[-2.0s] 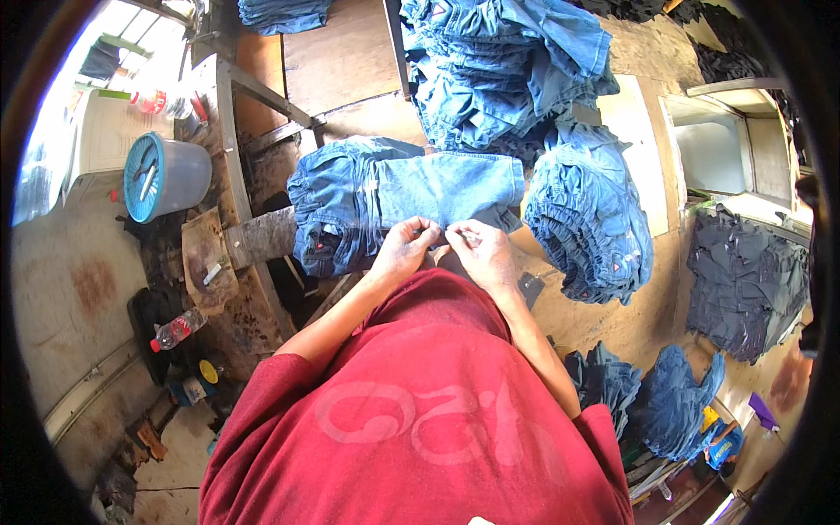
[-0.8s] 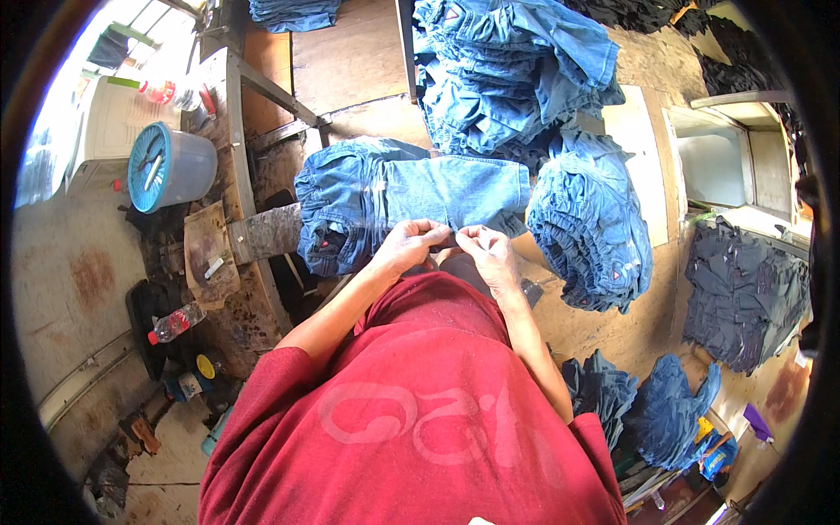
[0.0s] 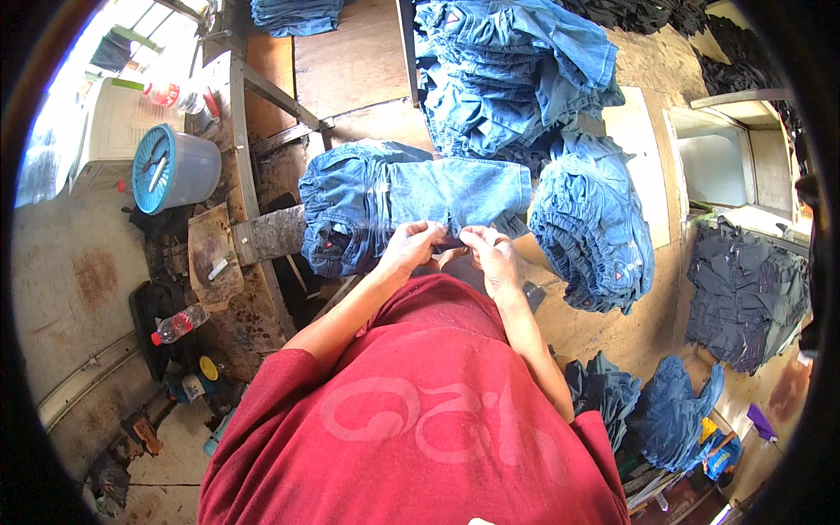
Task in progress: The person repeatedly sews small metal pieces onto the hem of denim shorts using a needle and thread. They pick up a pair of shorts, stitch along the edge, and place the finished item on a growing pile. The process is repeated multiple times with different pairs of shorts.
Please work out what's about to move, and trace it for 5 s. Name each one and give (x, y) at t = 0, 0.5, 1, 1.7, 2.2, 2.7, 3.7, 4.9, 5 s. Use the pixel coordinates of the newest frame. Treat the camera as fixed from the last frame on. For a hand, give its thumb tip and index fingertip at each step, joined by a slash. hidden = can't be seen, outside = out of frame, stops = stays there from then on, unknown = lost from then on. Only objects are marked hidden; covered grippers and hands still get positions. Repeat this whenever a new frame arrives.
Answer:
right hand: (462, 233)/(461, 233) (465, 231)/(462, 231) (464, 234)/(463, 235) (461, 234)/(460, 233) (460, 234)/(462, 235) (462, 230)/(460, 229) (474, 227)/(470, 237) (472, 227)/(482, 249) (472, 227)/(483, 251)

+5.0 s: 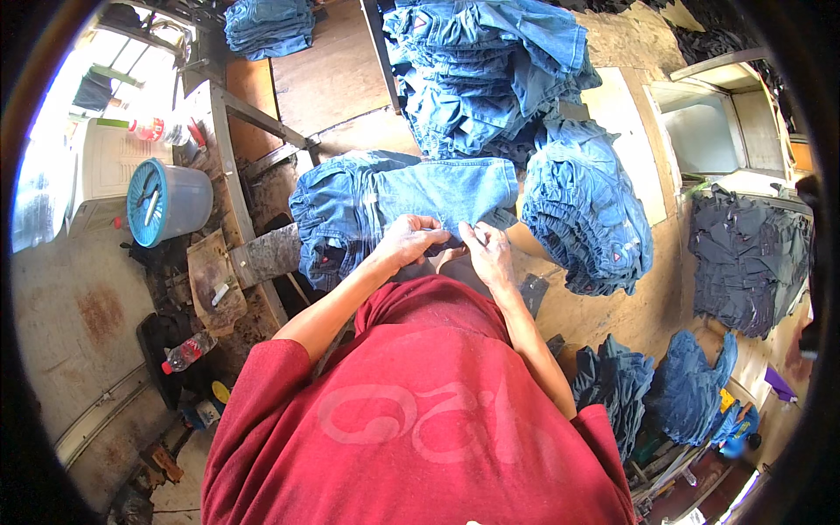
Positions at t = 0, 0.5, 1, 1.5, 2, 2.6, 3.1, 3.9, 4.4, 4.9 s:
small white hand tool: (475, 234) (476, 235) (489, 234) (461, 219) (433, 243) (439, 237) (429, 247) (480, 224) stops
left hand: (445, 234)/(439, 244) (444, 235)/(439, 243) (432, 240)/(440, 216) (415, 243)/(430, 190) (410, 255)/(432, 208) (412, 255)/(436, 208) (417, 251)/(437, 208) (433, 232)/(433, 237) (434, 228)/(435, 235) (435, 220)/(438, 235)
right hand: (463, 225)/(477, 247) (462, 226)/(475, 247) (481, 226)/(489, 235) (463, 234)/(468, 227) (438, 246)/(440, 238) (440, 253)/(442, 241) (438, 258)/(440, 252) (469, 222)/(469, 238) stops

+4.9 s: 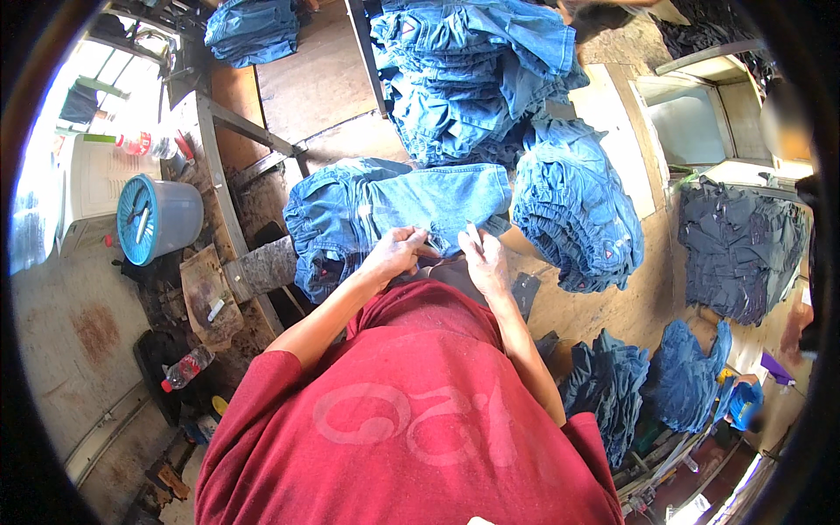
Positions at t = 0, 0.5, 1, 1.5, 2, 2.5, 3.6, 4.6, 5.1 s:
blue denim shorts: (392, 209) (396, 215) (395, 225) (398, 224) (399, 213) (397, 218) (399, 217) (398, 219) (411, 208)
small white hand tool: (472, 232) (491, 227) (507, 223) (521, 219) (464, 200) (458, 202) (455, 193) hidden hidden
left hand: (429, 228)/(432, 242) (388, 206)/(380, 192) (426, 238)/(414, 159) (297, 210)/(292, 227) (415, 215)/(408, 203) (421, 207)/(416, 204) (423, 208)/(416, 205) (309, 204)/(296, 226) (339, 199)/(342, 203)
right hand: (460, 234)/(461, 242) (473, 227)/(476, 228) (497, 213)/(517, 208) (507, 214)/(513, 219) (448, 202)/(452, 203) (440, 203)/(443, 206) (438, 194)/(443, 198) (510, 201)/(522, 205) (553, 184)/(552, 195)

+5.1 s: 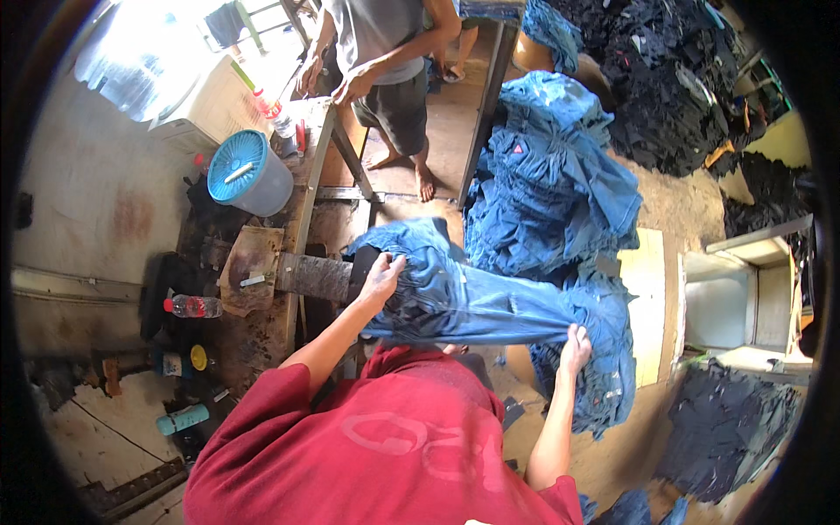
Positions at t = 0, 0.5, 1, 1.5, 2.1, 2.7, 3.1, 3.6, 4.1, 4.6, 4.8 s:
blue denim shorts: (453, 295) (627, 340) (741, 189) (576, 121) (576, 121) (576, 121) (576, 121) hidden hidden hidden hidden
blue denim shorts: (598, 348) (598, 348) (598, 348) (598, 348) (605, 340) (568, 304) (494, 311) (452, 303) stops
small white hand tool: hidden (746, 397) hidden hidden hidden hidden hidden hidden (577, 330) (560, 318) (547, 310)
left hand: (404, 258)/(403, 263) (606, 284)/(602, 281) (737, 95)/(731, 99) (452, 212)/(453, 211) (582, 345)/(580, 339) (526, 260)/(534, 270) (433, 269)/(441, 278) (364, 244)/(357, 253) (444, 302)/(445, 270) (445, 303)/(446, 267) unknown
right hand: (574, 323)/(569, 333) (749, 381)/(730, 401) (808, 320)/(803, 316) (582, 361)/(607, 353) (646, 337)/(660, 339) (512, 350)/(529, 341) (429, 363)/(443, 349) (517, 309)/(547, 312) (577, 316)/(577, 325) (541, 317)/(565, 317) (541, 309)/(552, 312)

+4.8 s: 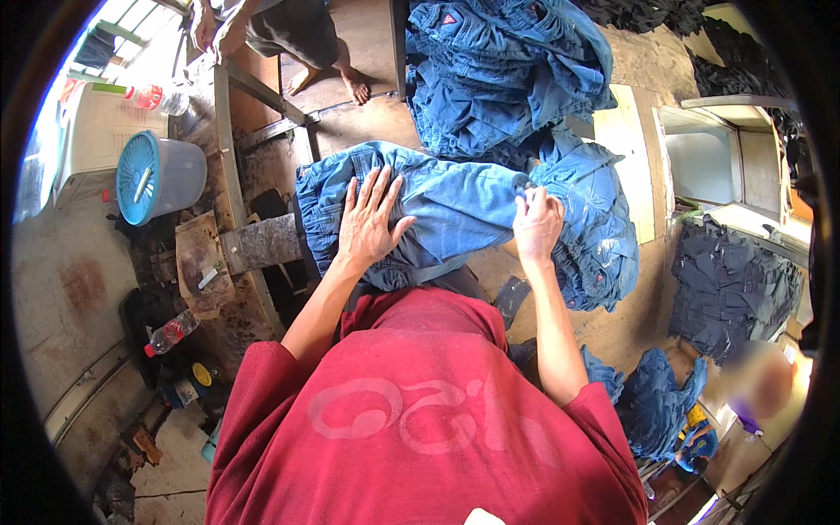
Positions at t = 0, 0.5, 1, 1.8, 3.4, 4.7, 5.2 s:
blue denim shorts: (420, 210) (440, 208) (396, 214) (401, 227) (411, 239) stops
small white hand tool: (530, 194) (580, 179) hidden hidden (421, 235) (419, 192) (422, 191)
right hand: (523, 195)/(537, 196) (576, 166)/(584, 176) (517, 207)/(539, 218) (528, 199)/(545, 215) (421, 241)/(422, 222) (420, 206)/(419, 195) (422, 201)/(421, 193)

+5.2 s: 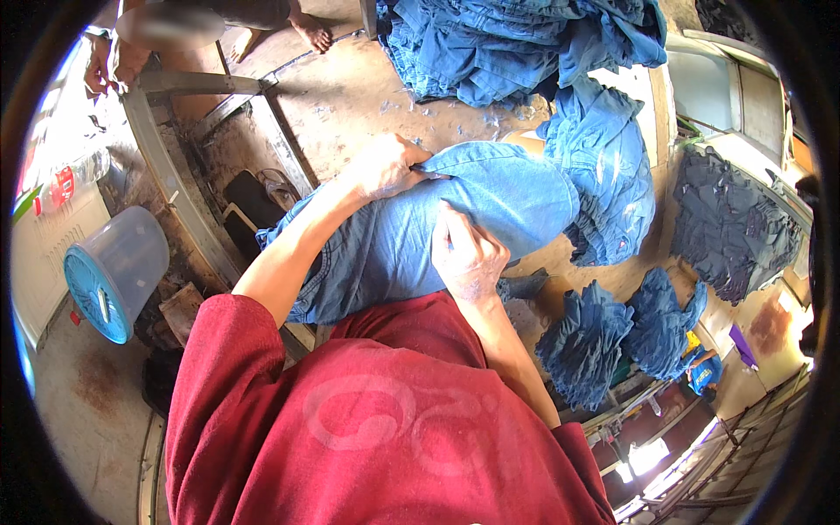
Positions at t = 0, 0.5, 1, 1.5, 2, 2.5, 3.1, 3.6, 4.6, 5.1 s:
small white hand tool: (445, 206) (449, 217) (452, 236) (447, 211) (450, 211) (451, 213) (452, 214) (455, 218) (481, 241) (487, 226)
left hand: (430, 173)/(430, 165) (435, 175)/(430, 167) (434, 174)/(430, 166) (434, 174)/(430, 165) (436, 175)/(433, 165) (434, 173)/(430, 166) (436, 174)/(430, 164) (435, 174)/(429, 165) (366, 164)/(359, 159) (398, 246)/(393, 243)
right hand: (447, 220)/(445, 210) (451, 235)/(451, 223) (453, 238)/(452, 228) (452, 228)/(449, 222) (453, 223)/(452, 217) (455, 225)/(454, 218) (457, 230)/(455, 223) (456, 228)/(455, 225) (466, 241)/(478, 224) (479, 214)/(487, 213)

